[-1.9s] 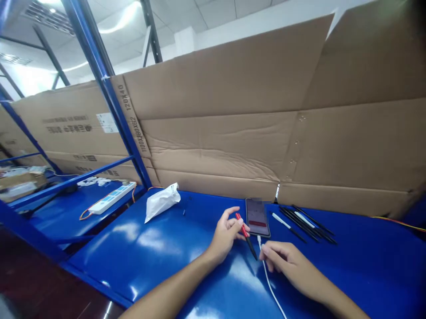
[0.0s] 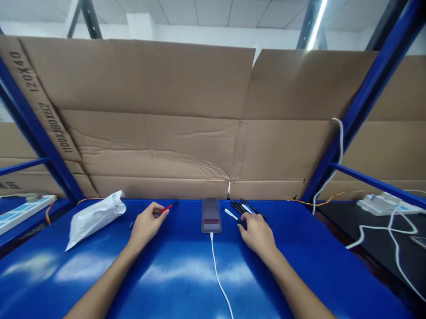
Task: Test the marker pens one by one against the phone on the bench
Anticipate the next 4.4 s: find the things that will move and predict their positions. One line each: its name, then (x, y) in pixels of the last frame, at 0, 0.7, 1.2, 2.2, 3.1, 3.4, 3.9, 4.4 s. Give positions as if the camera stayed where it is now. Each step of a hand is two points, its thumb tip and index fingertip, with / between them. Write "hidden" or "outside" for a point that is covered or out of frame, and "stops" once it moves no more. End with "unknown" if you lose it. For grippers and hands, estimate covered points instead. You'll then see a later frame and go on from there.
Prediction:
white pen barrel: (232, 214) (232, 213) (210, 218) (199, 248) (200, 236) (199, 233) (197, 237) (200, 237)
left hand: (168, 208)/(163, 210) (156, 211)/(157, 210) (193, 229)/(196, 212) (211, 251)/(201, 260) (204, 237)/(205, 237) (200, 230)/(204, 233) (200, 231)/(203, 239) (204, 239)/(207, 236)
right hand: (241, 224)/(242, 221) (244, 221)/(245, 223) (231, 214)/(230, 221) (211, 247)/(208, 250) (221, 225)/(223, 242) (220, 225)/(224, 239) (215, 230)/(215, 234) (218, 225)/(222, 242)

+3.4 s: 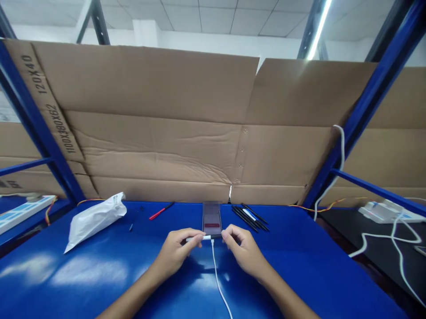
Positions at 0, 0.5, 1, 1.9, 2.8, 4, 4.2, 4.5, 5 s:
white pen barrel: (200, 238) (199, 242) (201, 242) (189, 237) (186, 253) (197, 243) (198, 240) (197, 237) (211, 231)
black pen grip section: hidden hidden hidden (204, 235) (196, 261) (209, 251) hidden hidden hidden
left hand: (201, 235)/(205, 238) (202, 236)/(204, 244) (205, 244)/(208, 241) (192, 231)/(187, 246) (195, 240)/(197, 236) (204, 239)/(199, 246) (200, 232)/(195, 239) (199, 230)/(194, 236) (200, 236)/(202, 232)
right hand: (222, 230)/(226, 244) (217, 235)/(217, 239) (220, 230)/(223, 247) (220, 235)/(218, 239) (223, 243)/(221, 244) (213, 254)/(210, 255) (220, 251)/(217, 250) (217, 249)/(216, 242) (225, 231)/(222, 235)

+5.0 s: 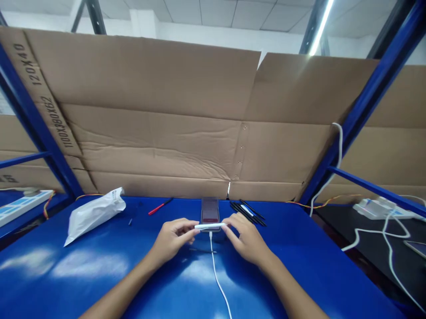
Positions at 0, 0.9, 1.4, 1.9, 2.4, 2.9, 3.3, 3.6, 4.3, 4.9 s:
white pen barrel: (209, 226) (202, 239) (212, 234) (217, 217) (211, 226) (210, 235) (208, 235) (213, 229) stops
left hand: (199, 230)/(200, 227) (195, 225)/(188, 238) (191, 219)/(180, 238) (198, 225)/(198, 227) (197, 225)/(202, 222) (197, 238)/(201, 234) (202, 237)/(203, 237) (194, 239)/(196, 239) (194, 229)/(198, 230) (194, 226)/(197, 227)
right hand: (223, 226)/(220, 229) (210, 249)/(210, 251) (212, 242)/(215, 246) (222, 228)/(219, 229) (221, 231)/(213, 226) (221, 235)/(216, 235) (220, 236)/(214, 236) (223, 230)/(219, 230) stops

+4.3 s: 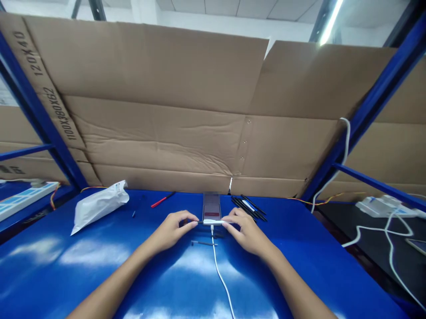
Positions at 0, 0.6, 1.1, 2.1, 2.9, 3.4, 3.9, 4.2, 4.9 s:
white pen barrel: (214, 222) (213, 222) (212, 218) (204, 229) (192, 225) stops
left hand: (196, 222)/(200, 223) (196, 219)/(198, 220) (196, 218)/(198, 217) (193, 231)/(198, 229) (195, 248)/(197, 251) (193, 247)/(197, 249) (200, 236)/(201, 233) (206, 235)/(208, 236) (209, 238)/(206, 234)
right hand: (224, 223)/(218, 225) (223, 222)/(217, 222) (223, 219)/(217, 220) (215, 235)/(214, 229) (214, 237)/(213, 238) (221, 225)/(220, 227) (221, 226)/(218, 227) (218, 229)/(210, 229) (213, 234)/(212, 235)

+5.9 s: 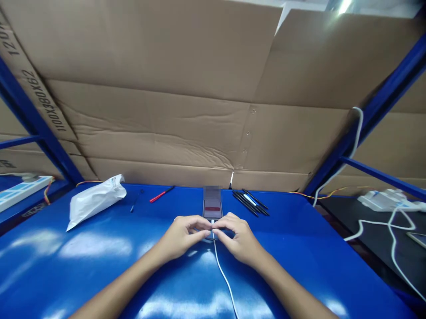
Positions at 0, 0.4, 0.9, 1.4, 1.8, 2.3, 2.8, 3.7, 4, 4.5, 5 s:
thin ink refill: (208, 238) (208, 239) (208, 240) (208, 241) (206, 232) (205, 232) (205, 233) (205, 234) (205, 234) (199, 236) (199, 236)
black pen grip section: (220, 229) (220, 229) (221, 233) (223, 241) stops
small black pen cap: (212, 229) (210, 246) (210, 253) stops
left hand: (211, 233)/(213, 229) (206, 246)/(217, 248) (209, 249)/(214, 251) (199, 233)/(198, 237) (195, 223)/(195, 227) (196, 223)/(195, 227) (196, 224)/(196, 227) (197, 225)/(196, 228) (201, 229)/(200, 233) (189, 229)/(190, 231) (184, 222)/(187, 215)
right hand: (215, 230)/(211, 232) (223, 219)/(219, 219) (225, 227)/(224, 228) (225, 225)/(224, 227) (227, 223)/(224, 224) (226, 225)/(224, 226) (226, 224)/(224, 225) (225, 224)/(223, 225) (220, 228)/(217, 227) (224, 222)/(221, 224) (223, 247)/(223, 240)

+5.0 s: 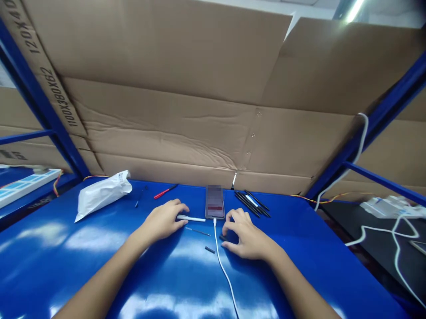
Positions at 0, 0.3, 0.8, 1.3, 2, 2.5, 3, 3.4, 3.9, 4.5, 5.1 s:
white pen barrel: (191, 218) (193, 217) (206, 218) (205, 223) (201, 215) (201, 216) (204, 219) (204, 217) (195, 207) (192, 207) (192, 207)
thin ink refill: (198, 232) (198, 232) (198, 232) (198, 232) (198, 232) (198, 232) (198, 232) (198, 232) (197, 232) (212, 222) (226, 212)
black pen grip section: (223, 238) (224, 226) (223, 218) (219, 223) (216, 214) (215, 214) (218, 218) (217, 215) (209, 205) (205, 206) (204, 207)
small black pen cap: (210, 250) (210, 250) (210, 250) (210, 250) (208, 249) (213, 234) (227, 211) (225, 213) hidden hidden hidden
left hand: (187, 219)/(189, 212) (189, 216)/(188, 219) (198, 220)/(203, 221) (202, 223)/(208, 225) (199, 216)/(203, 218) (198, 216)/(202, 218) (200, 219)/(205, 221) (200, 217)/(205, 220) (192, 207)/(196, 208) stops
right hand: (224, 245)/(225, 238) (226, 228)/(225, 227) (224, 221)/(222, 221) (221, 225)/(217, 225) (211, 250)/(207, 252) (218, 236)/(211, 237) (226, 212)/(226, 212) (224, 213)/(223, 214) (210, 242)/(207, 240) (218, 228)/(216, 229) (235, 213)/(232, 216)

